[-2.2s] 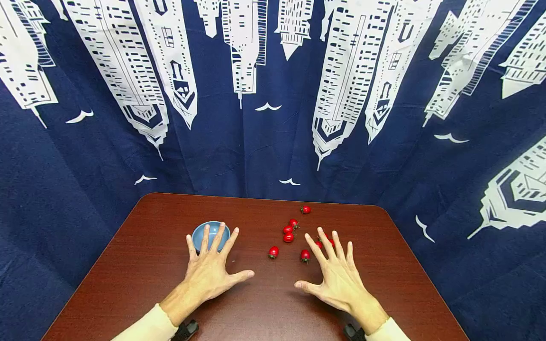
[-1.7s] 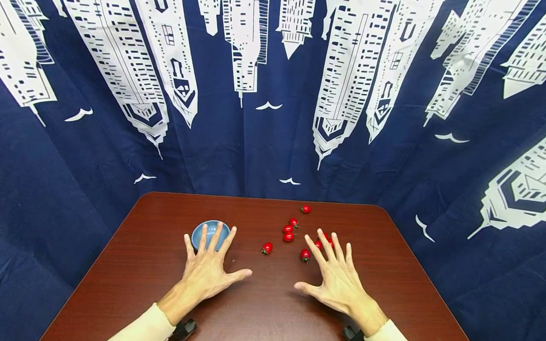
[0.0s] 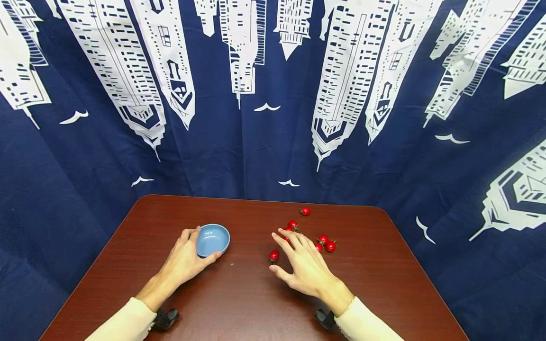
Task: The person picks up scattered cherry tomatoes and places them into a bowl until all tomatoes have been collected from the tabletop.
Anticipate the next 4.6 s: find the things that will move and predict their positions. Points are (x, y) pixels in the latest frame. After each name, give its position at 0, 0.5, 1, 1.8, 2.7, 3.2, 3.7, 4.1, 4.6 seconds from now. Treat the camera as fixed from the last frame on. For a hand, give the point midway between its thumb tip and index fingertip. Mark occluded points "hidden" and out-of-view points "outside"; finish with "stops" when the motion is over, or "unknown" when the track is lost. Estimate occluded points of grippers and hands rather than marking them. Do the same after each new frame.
small blue bowl: (212, 241) (218, 245) (225, 252) (239, 263) (257, 274) stops
left hand: (215, 239) (221, 243) (229, 251) (243, 264) (260, 275) stops
right hand: (277, 250) (261, 257) (248, 263) (262, 273) (281, 282) (285, 270) (280, 255) stops

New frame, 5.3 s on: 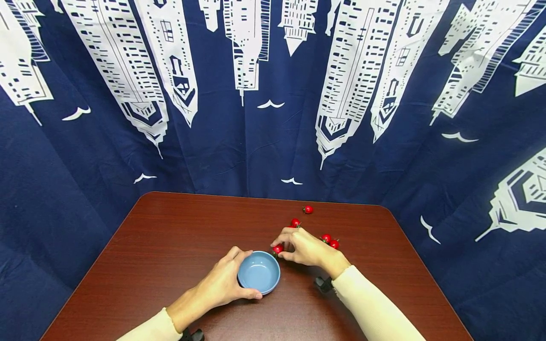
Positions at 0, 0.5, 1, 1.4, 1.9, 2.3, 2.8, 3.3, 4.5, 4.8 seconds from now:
red cherry tomato: (278, 249) (277, 245) (268, 248) (262, 253) (257, 259) (252, 268) stops
right hand: (282, 251) (280, 248) (272, 252) (266, 257) (261, 263) (259, 265) (260, 264) (268, 263) (312, 255) (312, 258)

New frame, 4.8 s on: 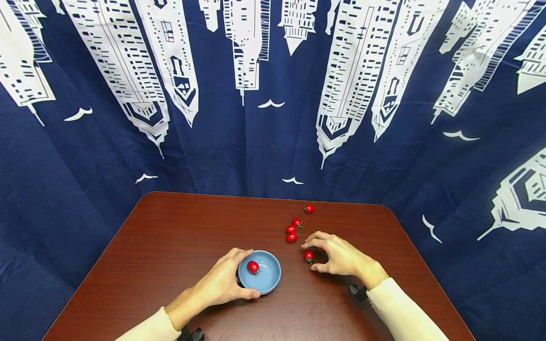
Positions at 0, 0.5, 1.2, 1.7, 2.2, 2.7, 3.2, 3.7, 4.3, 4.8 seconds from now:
red cherry tomato: (309, 256) (309, 256) (307, 254) (302, 253) (294, 252) (280, 253) (269, 257) (263, 260) (261, 278) (261, 278)
right hand: (313, 257) (312, 258) (310, 256) (305, 256) (297, 256) (284, 256) (273, 261) stops

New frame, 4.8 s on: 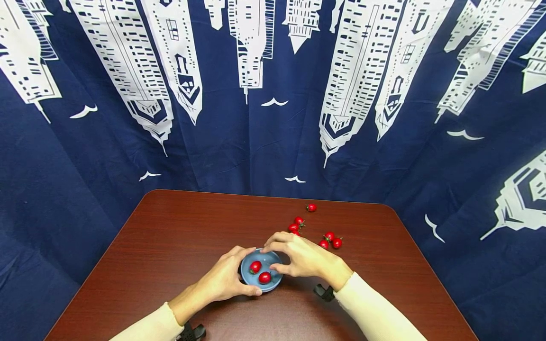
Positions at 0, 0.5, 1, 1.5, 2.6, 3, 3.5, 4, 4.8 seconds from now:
right hand: (273, 261) (282, 256) (301, 250) (322, 243) (340, 244) stops

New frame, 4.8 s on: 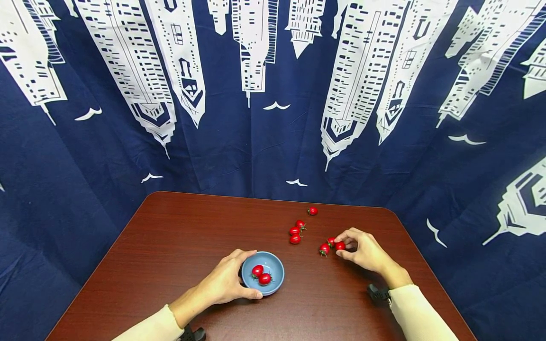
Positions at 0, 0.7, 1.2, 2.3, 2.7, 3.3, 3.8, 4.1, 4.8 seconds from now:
red cherry tomato: (340, 246) (328, 244) (316, 247) (288, 253) (277, 260) (271, 263) (263, 268) stops
right hand: (342, 249) (330, 247) (318, 249) (290, 257) (279, 263) (274, 267) (272, 269) (273, 269) (279, 266)

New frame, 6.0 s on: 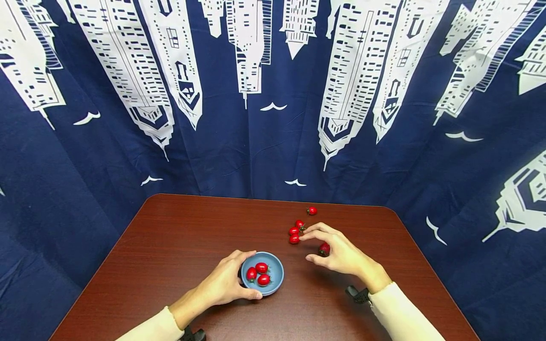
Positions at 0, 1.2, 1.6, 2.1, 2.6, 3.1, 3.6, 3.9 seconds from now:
right hand: (310, 249) (333, 244) (332, 244) (336, 243) (338, 239) (339, 237) (335, 236) (330, 236)

